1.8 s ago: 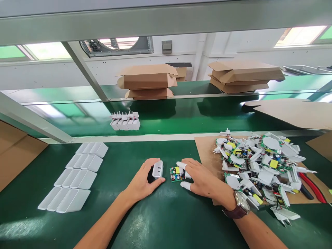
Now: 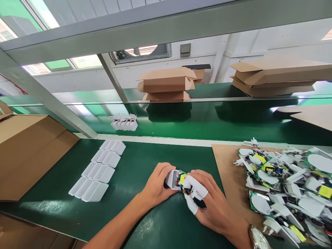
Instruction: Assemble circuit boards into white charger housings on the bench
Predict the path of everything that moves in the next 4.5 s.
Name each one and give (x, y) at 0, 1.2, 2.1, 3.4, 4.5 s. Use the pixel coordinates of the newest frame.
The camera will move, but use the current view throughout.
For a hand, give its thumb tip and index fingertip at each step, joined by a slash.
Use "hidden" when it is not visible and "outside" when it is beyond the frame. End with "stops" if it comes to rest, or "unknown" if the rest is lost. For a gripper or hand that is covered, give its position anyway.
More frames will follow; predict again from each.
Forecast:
white charger housing: (172, 179) (175, 181) (181, 178) (184, 181) (191, 156)
circuit board with plug cap: (183, 181) (184, 183) (181, 173) (182, 170) (190, 150)
left hand: (178, 185)/(175, 169) (180, 186)/(180, 170) (177, 189)/(170, 159) (181, 188)/(173, 164) (182, 170)/(179, 147)
right hand: (194, 191)/(187, 179) (191, 191)/(183, 175) (193, 184)/(183, 184) (187, 181)/(181, 175) (196, 190)/(185, 184)

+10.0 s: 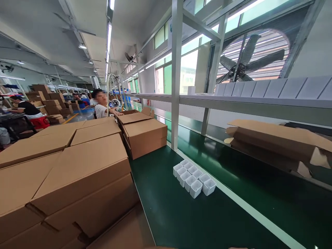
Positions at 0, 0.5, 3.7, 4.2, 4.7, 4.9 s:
circuit board with plug cap: hidden hidden (217, 159) (194, 138) (190, 141) (190, 141)

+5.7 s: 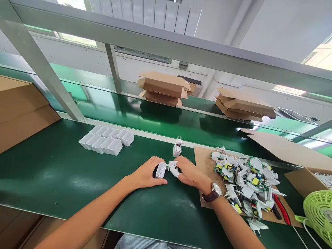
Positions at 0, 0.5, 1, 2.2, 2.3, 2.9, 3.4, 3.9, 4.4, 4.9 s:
white charger housing: (161, 170) (162, 169) (161, 168) (163, 164) (162, 164) (162, 165) (166, 166) stops
circuit board with plug cap: (173, 168) (174, 174) (173, 168) (169, 168) (169, 168) (169, 167) (164, 172) (162, 169) (165, 166) (164, 165)
left hand: (164, 182)/(164, 166) (166, 181)/(165, 164) (163, 179)/(165, 156) (163, 170)/(166, 153) (163, 170)/(166, 153) (163, 171)/(166, 154) (163, 175)/(166, 155) (164, 173)/(164, 150) (165, 172)/(164, 150) (161, 169)/(164, 154)
right hand: (174, 169)/(174, 173) (177, 179)/(177, 171) (183, 172)/(177, 166) (176, 175)/(174, 164) (176, 175)/(174, 163) (176, 175)/(175, 161) (178, 170)/(171, 162) (173, 174)/(166, 168) (173, 175)/(167, 170) (172, 174)/(166, 166)

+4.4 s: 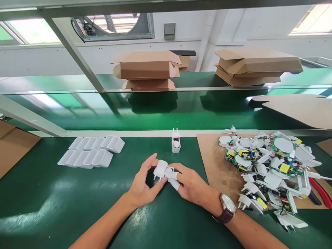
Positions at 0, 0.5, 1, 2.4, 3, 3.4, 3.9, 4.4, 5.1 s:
white charger housing: (168, 172) (166, 172) (164, 175) (169, 146) stops
circuit board with plug cap: (163, 170) (161, 169) (168, 162) (168, 140) stops
white charger housing: hidden hidden hidden (115, 148) (153, 165) (154, 166) (155, 169) (155, 169) (151, 163)
circuit board with plug cap: hidden hidden (226, 141) (226, 141) (227, 141) (209, 146) (175, 172) (177, 178) (174, 167)
left hand: (162, 179)/(155, 155) (158, 176)/(157, 158) (170, 187)/(157, 158) (121, 145)/(116, 151) (161, 170)/(157, 162) (158, 174)/(158, 163) (156, 177)/(159, 166) (155, 176)/(158, 160) (158, 168)/(153, 151)
right hand: (174, 179)/(165, 176) (172, 178)/(162, 172) (169, 177)/(164, 170) (179, 168)/(176, 160) (235, 147)/(229, 141) (213, 153)/(207, 148) (181, 181)/(170, 169) (191, 179)/(177, 173) (183, 175)/(176, 162)

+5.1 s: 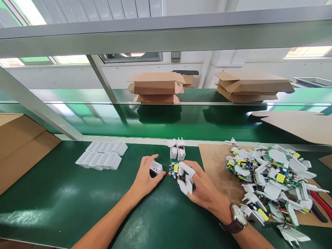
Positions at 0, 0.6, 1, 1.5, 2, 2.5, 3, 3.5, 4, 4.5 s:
white charger housing: (156, 168) (162, 174) (162, 175) (163, 176) (164, 176) (166, 178) (169, 175) (171, 176) stops
circuit board with plug cap: (177, 171) (172, 175) (171, 176) (171, 175) (171, 175) (172, 178) (164, 174) (166, 171) (165, 175) (164, 176)
left hand: (162, 173)/(158, 156) (162, 179)/(160, 157) (163, 180)/(160, 158) (163, 181)/(162, 159) (163, 182)/(163, 161) (167, 184)/(167, 162) (163, 182)/(163, 159) (169, 186)/(159, 155) (166, 180)/(164, 175) (166, 181)/(161, 177)
right hand: (185, 179)/(179, 165) (180, 184)/(173, 171) (180, 184)/(173, 169) (183, 183)/(173, 167) (183, 184)/(174, 166) (178, 186)/(171, 168) (174, 183)/(165, 177) (176, 182)/(170, 183) (174, 183)/(169, 176) (173, 185)/(170, 173)

